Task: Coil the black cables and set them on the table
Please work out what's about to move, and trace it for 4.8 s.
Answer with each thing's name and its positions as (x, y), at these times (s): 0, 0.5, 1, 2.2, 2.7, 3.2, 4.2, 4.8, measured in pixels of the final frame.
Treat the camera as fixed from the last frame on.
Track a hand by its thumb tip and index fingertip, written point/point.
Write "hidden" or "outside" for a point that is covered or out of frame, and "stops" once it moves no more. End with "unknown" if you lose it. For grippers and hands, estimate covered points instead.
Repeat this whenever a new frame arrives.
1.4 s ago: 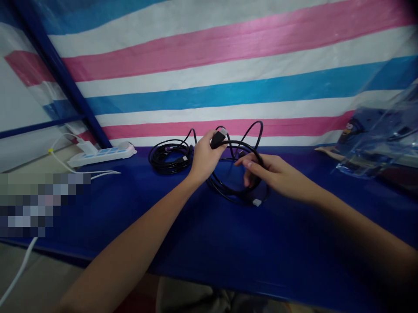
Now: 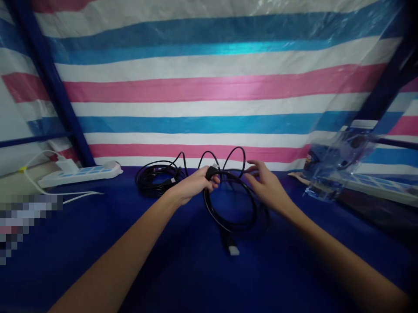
black HDMI cable: (232, 202) (224, 216) (217, 194) (241, 210) (235, 222) (205, 174) (219, 195) (224, 185)
left hand: (214, 188)/(220, 178) (209, 178)/(216, 174) (200, 175)/(202, 179) (218, 181)/(220, 184) (222, 182)/(227, 190) (188, 156)/(181, 166) (209, 169)/(212, 175) (199, 163)/(198, 189)
right hand: (245, 173)/(245, 163) (228, 187)/(226, 168) unknown

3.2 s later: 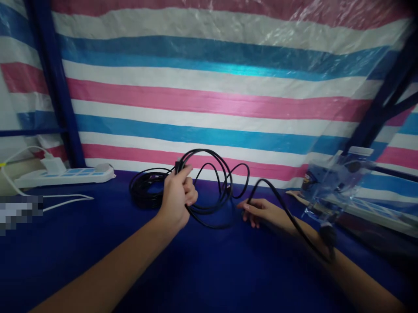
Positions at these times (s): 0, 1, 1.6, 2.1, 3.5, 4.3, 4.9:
black HDMI cable: (210, 187) (226, 212) (232, 201) (239, 206) (257, 233) (235, 217) (235, 215)
left hand: (196, 167)/(188, 177) (217, 182)/(220, 190) (208, 175)/(205, 204) (227, 197)/(221, 208) outside (233, 198)/(227, 179) (223, 191)/(225, 195)
right hand: (242, 203)/(238, 206) (260, 182)/(249, 186) (248, 192)/(253, 166) (252, 190)/(252, 188) (241, 193)/(238, 189) (245, 198)/(244, 186) (242, 191)/(251, 208)

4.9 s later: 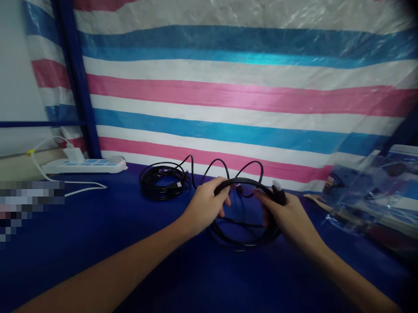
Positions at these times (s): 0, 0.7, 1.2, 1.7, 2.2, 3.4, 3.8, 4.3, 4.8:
black HDMI cable: (245, 214) (239, 211) (238, 213) (255, 193) (245, 198) (250, 204) (249, 209) (258, 211) (257, 217)
left hand: (233, 187)/(235, 192) (238, 186)/(217, 199) (238, 190)/(217, 206) (232, 184)/(236, 189) (224, 174)/(230, 185) (247, 217)/(239, 211) (246, 199)/(243, 196) (254, 209)/(252, 208) (253, 197)/(248, 207)
right hand: (253, 189)/(263, 207) (252, 195)/(265, 214) (251, 194)/(265, 213) (272, 181)/(276, 199) (261, 188)/(253, 187) (260, 191)/(261, 186) (267, 188)/(270, 200) (272, 187)/(270, 176) (271, 192)/(271, 172)

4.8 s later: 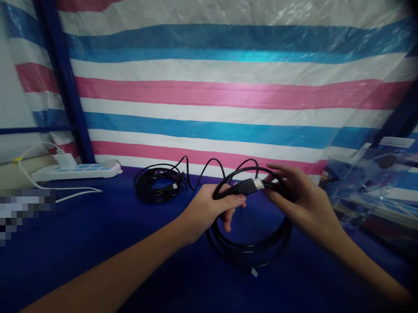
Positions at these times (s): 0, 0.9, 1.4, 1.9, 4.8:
black HDMI cable: (251, 216) (334, 229) (301, 220) (269, 195) (266, 198)
black HDMI cable: (204, 171) (204, 171) (204, 171) (204, 171) outside
left hand: (246, 196)/(242, 206) (275, 197)/(261, 180) (275, 199)/(269, 192) (259, 183)/(256, 183) (182, 167)/(186, 171)
right hand: (265, 189)/(265, 169) (298, 184)/(290, 183) (293, 200)/(286, 198) (267, 188)/(270, 188) outside

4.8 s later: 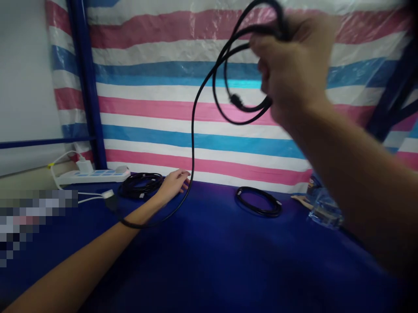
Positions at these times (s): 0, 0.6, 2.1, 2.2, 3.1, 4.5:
black HDMI cable: (238, 74) (235, 127) (212, 222) (202, 227) (230, 240) (222, 216)
left hand: (188, 173)/(191, 177) (227, 223)/(217, 229) unknown
right hand: (247, 41)/(246, 58) (242, 112)/(240, 113) (190, 290)/(194, 241) (187, 305)/(184, 256) (218, 290)/(221, 306) (237, 193)/(233, 208)

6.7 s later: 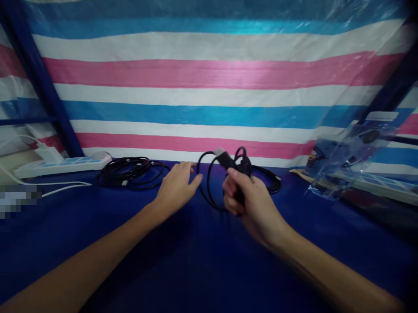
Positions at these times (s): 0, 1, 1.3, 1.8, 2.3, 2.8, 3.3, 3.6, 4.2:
black HDMI cable: (227, 178) (193, 169) (211, 217) (216, 195) (220, 191) (220, 195) (225, 187) (226, 206) (227, 201)
left hand: (208, 174)/(204, 172) (207, 160)/(212, 168) (232, 301)/(200, 288) (214, 182)/(199, 186) (220, 194)/(202, 196) (222, 188)/(200, 200) (223, 178)/(214, 174) (227, 187)/(223, 188) (223, 175)/(218, 206)
right hand: (224, 169)/(230, 193) (227, 165)/(234, 146) (208, 192)/(208, 165) (225, 180)/(226, 189) (233, 185)/(223, 180) (223, 187)/(224, 195) (240, 165)/(236, 169) (234, 177)/(226, 160) (234, 184)/(218, 163)

